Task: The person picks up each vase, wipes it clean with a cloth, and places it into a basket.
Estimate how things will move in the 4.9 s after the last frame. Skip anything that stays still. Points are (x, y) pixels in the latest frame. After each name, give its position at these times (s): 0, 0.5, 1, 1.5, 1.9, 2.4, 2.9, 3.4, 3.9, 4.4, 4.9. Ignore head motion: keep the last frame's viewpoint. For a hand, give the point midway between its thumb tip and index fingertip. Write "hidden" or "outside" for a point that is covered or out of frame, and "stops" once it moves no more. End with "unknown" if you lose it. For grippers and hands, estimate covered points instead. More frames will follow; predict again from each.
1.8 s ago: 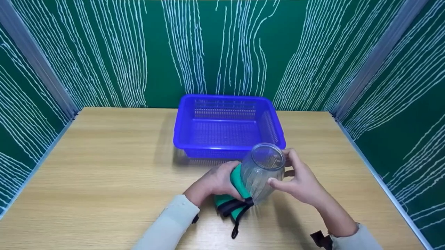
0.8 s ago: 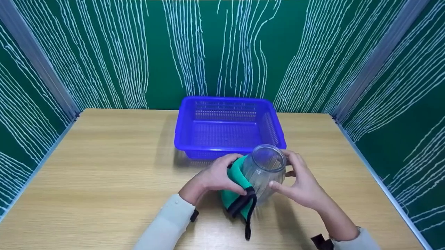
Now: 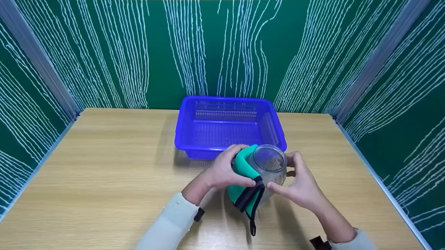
green cloth with black trim: (245, 181) (247, 179) (245, 180) (242, 188) (240, 193) (238, 197) (237, 199) (237, 193) (241, 187) (245, 182) (249, 178)
left hand: (262, 163) (265, 161) (263, 164) (261, 175) (258, 181) (257, 186) (255, 188) (256, 179) (258, 173) (261, 167) (266, 161)

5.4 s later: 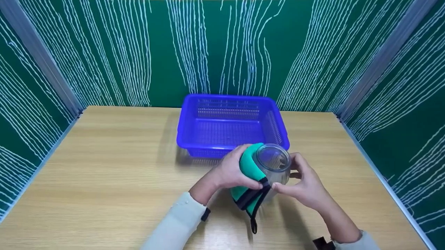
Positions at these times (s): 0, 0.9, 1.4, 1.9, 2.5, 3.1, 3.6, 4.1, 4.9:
green cloth with black trim: (250, 179) (244, 187) (241, 194) (240, 193) (246, 184) (249, 180) (251, 175) (250, 175) (245, 181)
left hand: (269, 164) (263, 175) (262, 182) (261, 181) (265, 172) (268, 164) (271, 158) (270, 158) (265, 168)

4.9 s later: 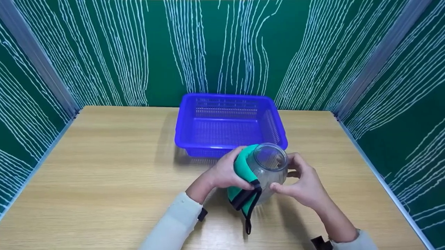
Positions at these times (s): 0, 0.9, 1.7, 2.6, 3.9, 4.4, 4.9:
green cloth with black trim: (244, 181) (239, 190) (237, 195) (238, 189) (248, 177) (246, 180) (241, 190)
left hand: (263, 167) (260, 177) (258, 184) (258, 176) (268, 162) (266, 168) (261, 178)

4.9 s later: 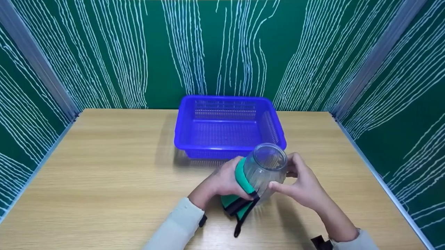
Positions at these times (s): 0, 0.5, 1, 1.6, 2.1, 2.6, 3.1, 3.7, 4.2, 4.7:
green cloth with black trim: (241, 190) (238, 195) (237, 193) (242, 182) (244, 175) (246, 175) (246, 176) (244, 179) (243, 182) (241, 186)
left hand: (261, 178) (258, 185) (258, 181) (258, 165) (262, 157) (266, 158) (265, 160) (264, 165) (262, 169) (260, 174)

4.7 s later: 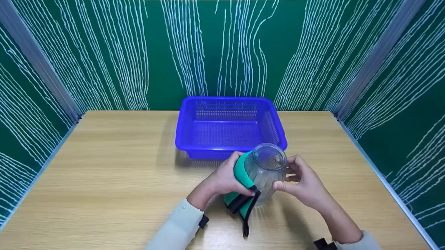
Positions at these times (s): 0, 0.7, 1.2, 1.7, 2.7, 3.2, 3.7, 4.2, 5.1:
green cloth with black trim: (242, 187) (238, 193) (237, 195) (237, 195) (240, 183) (242, 176) (245, 176) (242, 178) (239, 186)
left hand: (261, 175) (259, 182) (258, 184) (257, 186) (258, 167) (261, 157) (266, 159) (264, 163) (260, 174)

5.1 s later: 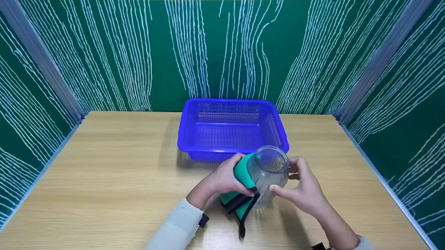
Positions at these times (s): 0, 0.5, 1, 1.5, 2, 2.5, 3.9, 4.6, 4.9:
green cloth with black trim: (241, 188) (240, 191) (238, 194) (236, 197) (235, 197) (238, 190) (248, 179) stops
left hand: (262, 176) (261, 179) (260, 181) (258, 186) (258, 185) (259, 175) (269, 160) (268, 166) (267, 166)

